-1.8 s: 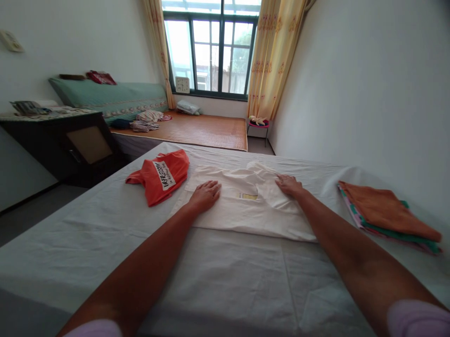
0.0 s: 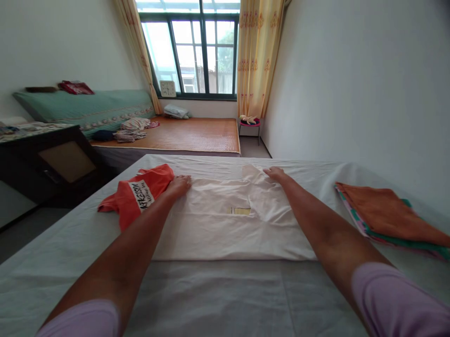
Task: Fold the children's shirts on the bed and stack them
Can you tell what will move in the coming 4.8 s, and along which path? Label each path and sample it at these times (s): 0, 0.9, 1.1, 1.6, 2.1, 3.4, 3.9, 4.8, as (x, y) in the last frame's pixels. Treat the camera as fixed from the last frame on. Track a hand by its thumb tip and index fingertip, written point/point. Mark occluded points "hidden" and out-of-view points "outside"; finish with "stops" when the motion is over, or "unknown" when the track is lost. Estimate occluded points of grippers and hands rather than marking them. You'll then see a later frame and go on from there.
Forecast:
white T-shirt: (232, 217) (236, 230) (239, 230) (240, 234) (229, 223) (233, 226) (230, 227) (235, 226)
left hand: (190, 183)/(190, 177) (170, 217)/(179, 215) (171, 213)/(178, 210) (167, 212)/(179, 203) (263, 242)/(268, 241) (216, 211)/(211, 201) (188, 213)/(186, 203) (183, 213)/(184, 202)
right hand: (264, 172)/(267, 173) (310, 234)/(294, 219) (305, 238)/(292, 229) (304, 225)/(296, 225) (269, 214)/(266, 202) (271, 215)/(266, 204) (271, 216)/(267, 205) (291, 223)/(287, 209)

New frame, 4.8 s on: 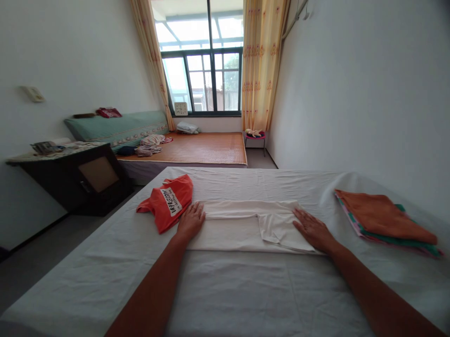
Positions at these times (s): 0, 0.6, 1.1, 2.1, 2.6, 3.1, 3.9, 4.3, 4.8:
white T-shirt: (246, 226) (255, 225) (268, 226) (291, 224) (278, 225) (272, 226) (276, 226) stops
left hand: (203, 213)/(202, 205) (197, 213)/(190, 211) (215, 205)/(214, 204) (262, 225)/(265, 215) (262, 231)/(265, 218) (261, 231)/(262, 216) unknown
right hand: (294, 223)/(291, 212) (301, 222)/(295, 212) (311, 215)/(304, 208) (280, 223)/(273, 209) (289, 220)/(287, 209) (274, 220)/(272, 210) (294, 215)/(294, 206) (296, 215)/(297, 202) (297, 210)/(303, 202)

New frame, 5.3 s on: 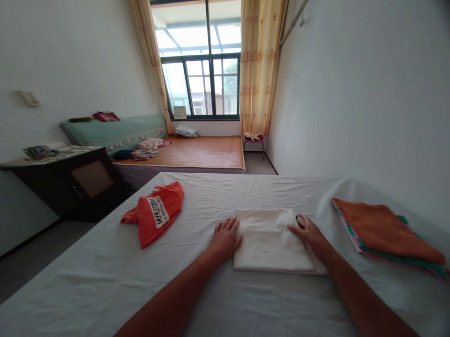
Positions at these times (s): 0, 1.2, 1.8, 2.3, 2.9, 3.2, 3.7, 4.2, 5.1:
white T-shirt: (270, 242) (270, 241) (308, 203) (332, 215) (410, 251) stops
red-orange printed T-shirt: (155, 213) (155, 213) (155, 213) (155, 213) (152, 208) (155, 209) (233, 237) (236, 230) (261, 216)
right hand: (288, 225)/(294, 214) (288, 226)/(286, 216) (320, 194)/(322, 188) unknown

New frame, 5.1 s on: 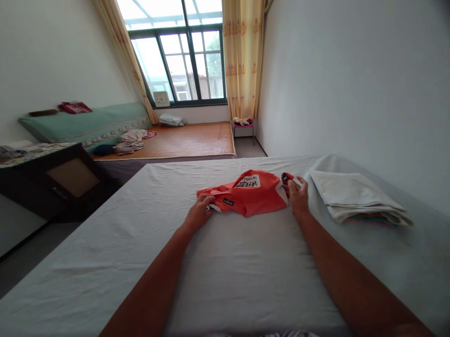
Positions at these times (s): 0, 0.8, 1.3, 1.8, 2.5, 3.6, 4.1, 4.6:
red-orange printed T-shirt: (246, 195) (240, 192) (210, 194) (187, 163) (225, 201) (228, 172) (227, 190) (223, 214)
left hand: (212, 211)/(216, 201) (182, 190)/(182, 185) (142, 177)/(143, 176) (161, 186)/(164, 169) (182, 225)/(191, 217) (169, 158)/(172, 154) (151, 196)/(153, 193) (170, 221)/(175, 216)
right hand: (288, 183)/(293, 177) (293, 180)/(289, 183) (248, 182)/(248, 184) unknown

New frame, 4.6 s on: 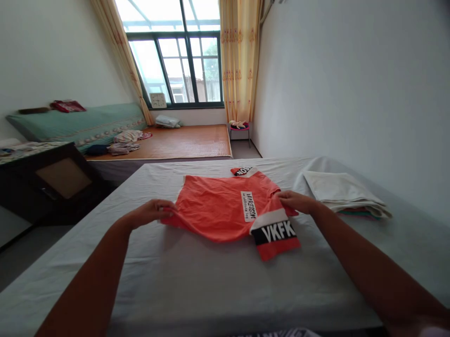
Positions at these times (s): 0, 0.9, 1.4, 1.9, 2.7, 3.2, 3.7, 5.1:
left hand: (174, 215)/(177, 210) (179, 209)/(179, 207) (179, 209)/(180, 205) (179, 208)/(179, 203) (183, 205)/(186, 200) (184, 208)/(184, 199) (221, 207)/(222, 199) (200, 198)/(196, 190)
right hand: (274, 202)/(275, 208) (283, 204)/(274, 195) (272, 183)/(269, 181) (277, 193)/(267, 186) (261, 204)/(256, 196) (261, 205)/(259, 196) (261, 205)/(260, 195) (211, 191)/(209, 184)

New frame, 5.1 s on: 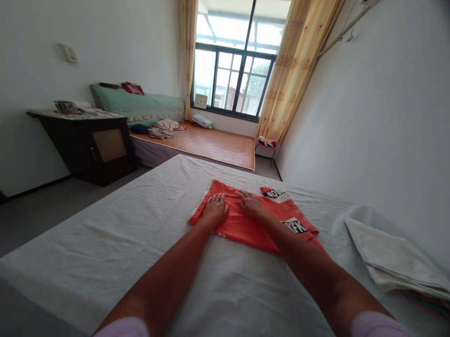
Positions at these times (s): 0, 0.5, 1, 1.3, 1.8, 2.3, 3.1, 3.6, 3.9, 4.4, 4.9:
left hand: (227, 206)/(224, 196) (226, 206)/(225, 198) (225, 206)/(225, 198) (225, 205)/(225, 198) (225, 205)/(225, 198) (226, 204)/(226, 199) (226, 196)/(224, 189) (224, 196)/(223, 190) (224, 196)/(223, 190) (216, 189)/(215, 181) (215, 187)/(211, 178)
right hand: (239, 202)/(238, 194) (254, 210)/(254, 202) (281, 228)/(274, 220) (281, 226)/(276, 219) (288, 227)/(284, 220) (289, 225)/(289, 217) (290, 225)/(288, 217) (290, 214)/(290, 213) (289, 191)/(296, 190) (298, 201)/(296, 197) (298, 244)/(290, 233)

